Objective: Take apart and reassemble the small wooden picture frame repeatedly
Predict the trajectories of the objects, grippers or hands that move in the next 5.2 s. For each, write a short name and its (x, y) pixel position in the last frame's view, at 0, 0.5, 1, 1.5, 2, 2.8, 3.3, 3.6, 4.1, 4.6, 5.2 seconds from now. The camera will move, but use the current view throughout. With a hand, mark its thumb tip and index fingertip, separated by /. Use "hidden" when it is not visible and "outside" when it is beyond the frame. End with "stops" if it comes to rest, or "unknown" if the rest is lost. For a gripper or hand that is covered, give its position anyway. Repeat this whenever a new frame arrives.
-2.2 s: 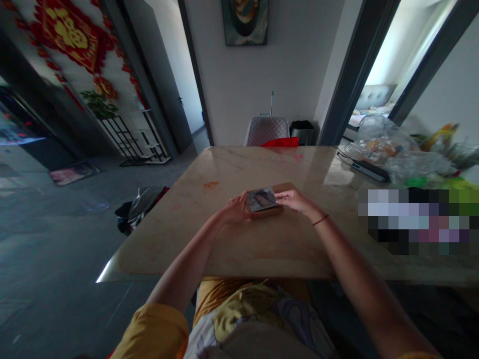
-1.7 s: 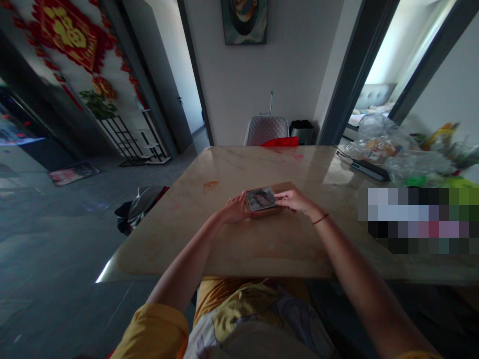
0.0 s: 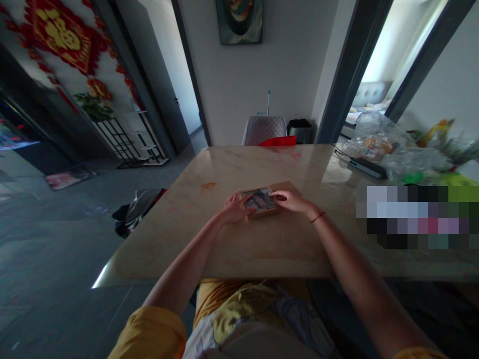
brown backing board with stand: (284, 187) (284, 187) (284, 187) (284, 187) (280, 192) (284, 173) (259, 189) (249, 214) (260, 199) (259, 192) (258, 201)
left hand: (256, 210)/(252, 195) (252, 210)/(251, 195) (250, 208)/(249, 194) (242, 200)/(244, 194) (241, 199)/(244, 193) (240, 195)/(244, 192) (246, 192)/(247, 188) (246, 191)/(250, 191) (240, 186)/(242, 185) (247, 195)/(246, 188) (248, 195)/(251, 192)
right hand: (274, 202)/(267, 197) (273, 205)/(266, 196) (274, 198)/(270, 194) (278, 198)/(289, 186) (281, 197)/(282, 189) (294, 173)/(294, 181) (277, 183)/(277, 190) (270, 188)/(268, 184) (274, 186)/(270, 185) (267, 188)/(270, 177) (266, 195)/(270, 190)

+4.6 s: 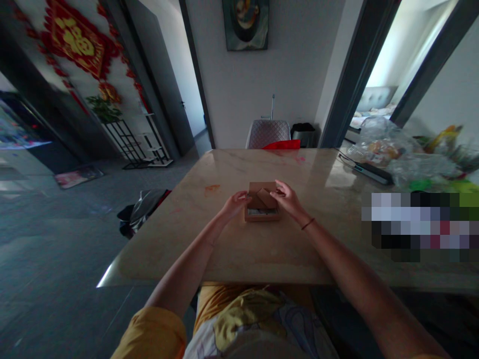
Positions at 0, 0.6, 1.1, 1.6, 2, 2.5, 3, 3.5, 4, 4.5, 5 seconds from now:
brown backing board with stand: (263, 195) (262, 204) stops
left hand: (250, 198)/(249, 191) (251, 198)/(254, 195) (251, 205)/(251, 196) (257, 211)/(253, 197) (259, 213)/(257, 198) stops
right hand: (271, 191)/(274, 180) (270, 199)/(273, 193) (269, 200)/(273, 196) (268, 200)/(271, 195) (270, 201)/(270, 194) (276, 203)/(270, 194) (275, 205)/(271, 195) (275, 205)/(271, 195) (274, 204)/(271, 195) (262, 203)/(263, 194) (263, 201)/(262, 196)

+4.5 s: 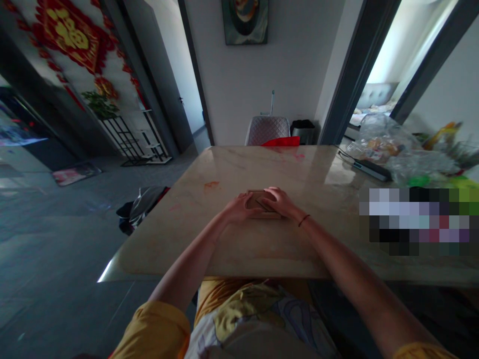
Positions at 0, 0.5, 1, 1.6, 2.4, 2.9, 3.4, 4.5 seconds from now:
small wooden picture frame: (263, 203) (262, 203) (262, 203) (264, 202) (260, 194) (264, 197) (267, 195) (253, 194)
brown backing board with stand: (260, 201) (260, 202) (261, 202) (266, 200) hidden hidden hidden (255, 191)
right hand: (262, 200)/(263, 191) (263, 198)/(262, 193) (264, 197)/(262, 194) (277, 186)/(274, 191) (273, 195)/(269, 192) (273, 203)/(267, 190) (272, 198)/(272, 185) (278, 198)/(275, 178)

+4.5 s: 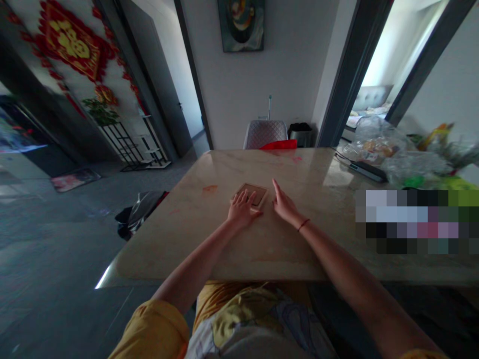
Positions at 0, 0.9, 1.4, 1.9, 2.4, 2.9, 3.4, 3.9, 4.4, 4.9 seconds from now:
small wooden picture frame: (251, 197) (251, 196) (250, 196) (252, 196) (252, 195) (249, 193) (241, 188) (240, 186) (259, 189) (263, 201)
brown backing board with stand: (253, 194) (251, 194) (250, 194) (252, 194) (252, 194) (250, 192) (243, 189) (243, 187) hidden hidden
left hand: (263, 214)/(255, 193) (238, 207)/(237, 188) (246, 207)/(236, 191) (235, 198)/(238, 194) (246, 196)/(244, 199) (242, 195)/(242, 195) (235, 188)/(228, 182) (239, 189)/(228, 177) (252, 202)/(251, 188) (265, 216)/(267, 193)
right hand: (276, 201)/(273, 181) (274, 204)/(271, 184) (268, 206)/(268, 204) (268, 206)/(268, 205) (269, 206)/(268, 205) (267, 207)/(267, 207) (268, 207)/(266, 206) (267, 207)/(266, 205) (272, 184)/(264, 191) (272, 192)/(268, 197)

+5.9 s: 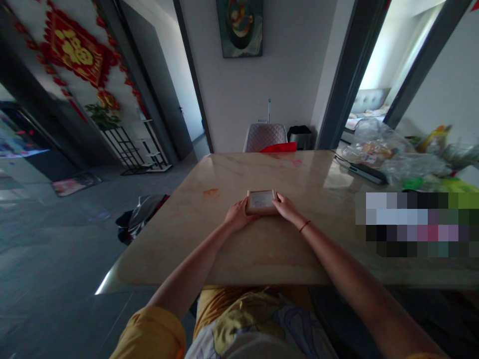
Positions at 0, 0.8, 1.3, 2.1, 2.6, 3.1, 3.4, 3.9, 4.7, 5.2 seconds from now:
left hand: (259, 217)/(251, 197) (229, 186)/(236, 208) (234, 188)/(241, 206) (249, 202)/(250, 203) (251, 207)/(251, 202) (249, 209)/(247, 198) (250, 211)/(250, 203) (245, 209)/(245, 194) (245, 199)/(242, 195) (245, 197)/(242, 195)
right hand: (271, 200)/(271, 201) (294, 180)/(292, 199) (284, 187)/(287, 203) (274, 203)/(278, 210) (276, 204)/(279, 210) (274, 202)/(276, 209) (272, 203)/(272, 204) (269, 204)/(271, 192) (267, 207)/(271, 191) (266, 210)/(272, 198)

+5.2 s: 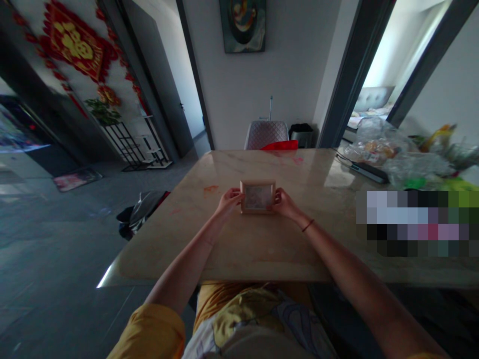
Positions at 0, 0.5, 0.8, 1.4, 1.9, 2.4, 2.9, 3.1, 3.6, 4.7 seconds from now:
small wooden picture frame: (258, 196) (258, 198) (258, 198) (258, 196) (258, 196) (255, 196) (259, 194) (258, 191) (253, 188) (263, 197)
brown backing board with stand: hidden hidden hidden hidden hidden hidden hidden hidden (257, 187) (264, 197)
right hand: (266, 207)/(272, 196) (267, 200)/(267, 199) (270, 195)/(274, 197) (270, 195)/(271, 195) (272, 190)/(273, 197) (275, 186)/(265, 202) (270, 191)/(262, 189) (268, 194)/(262, 190) (265, 198)/(259, 199) (278, 190)/(277, 189)

